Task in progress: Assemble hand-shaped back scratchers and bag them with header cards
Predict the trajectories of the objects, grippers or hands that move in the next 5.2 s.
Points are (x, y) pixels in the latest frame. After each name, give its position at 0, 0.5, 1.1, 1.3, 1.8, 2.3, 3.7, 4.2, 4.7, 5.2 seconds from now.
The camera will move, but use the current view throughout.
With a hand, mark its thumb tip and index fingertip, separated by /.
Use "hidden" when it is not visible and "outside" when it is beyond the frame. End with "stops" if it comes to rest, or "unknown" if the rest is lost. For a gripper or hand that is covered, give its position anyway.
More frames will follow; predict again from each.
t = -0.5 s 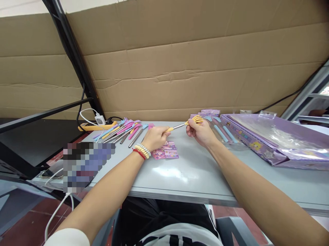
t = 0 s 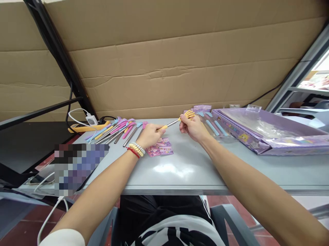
yellow telescopic back scratcher: (174, 122) (181, 118) (176, 122) (171, 120) (176, 109) (191, 114) (174, 107) (179, 113) (167, 124) (169, 115)
left hand: (165, 130)/(161, 136) (160, 122)/(161, 122) (169, 129)/(170, 129) (164, 127)/(167, 124) (140, 116)/(142, 117) (130, 117)/(133, 116) (125, 112)/(128, 112) (124, 116)/(126, 115) (162, 126)/(161, 128) (147, 119)/(147, 121)
right hand: (179, 114)/(182, 123) (178, 115)/(178, 121) (169, 119)/(168, 126) (178, 113)/(179, 118) (224, 95)/(225, 104) (272, 107)/(268, 115) (255, 101)/(248, 104) (266, 108)/(257, 109) (173, 116)/(175, 124) (202, 106)/(199, 115)

